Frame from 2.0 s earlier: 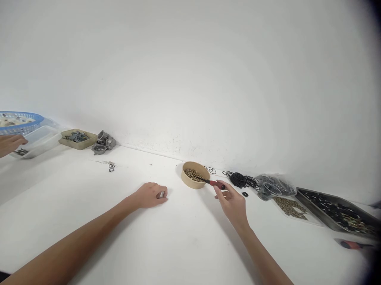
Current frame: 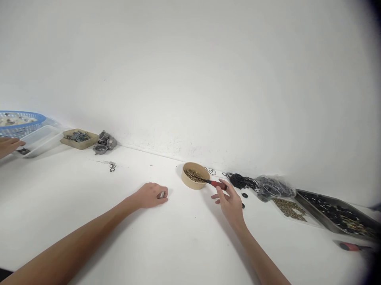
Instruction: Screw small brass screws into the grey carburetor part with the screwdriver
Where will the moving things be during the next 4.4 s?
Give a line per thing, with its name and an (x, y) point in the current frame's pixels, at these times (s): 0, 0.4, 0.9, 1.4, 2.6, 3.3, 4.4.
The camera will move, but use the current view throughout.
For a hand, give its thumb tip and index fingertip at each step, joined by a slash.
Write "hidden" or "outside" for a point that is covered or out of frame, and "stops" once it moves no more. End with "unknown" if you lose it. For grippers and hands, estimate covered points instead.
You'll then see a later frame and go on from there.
right hand: (218, 185)/(220, 179) (217, 186)/(217, 185) (219, 186)/(222, 180) (211, 189)/(216, 190) (213, 189)/(214, 188) (217, 187)/(219, 179) (212, 189)/(211, 186)

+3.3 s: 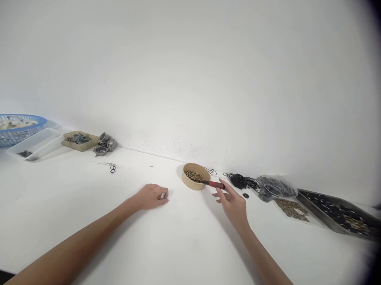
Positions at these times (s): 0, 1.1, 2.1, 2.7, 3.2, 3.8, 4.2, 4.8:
right hand: (218, 188)/(220, 180) (213, 190)/(213, 186) (219, 187)/(221, 186) (221, 186)/(222, 186) (219, 189)/(222, 190) (217, 191)/(217, 190) (221, 188)/(223, 185) (215, 190)/(217, 188)

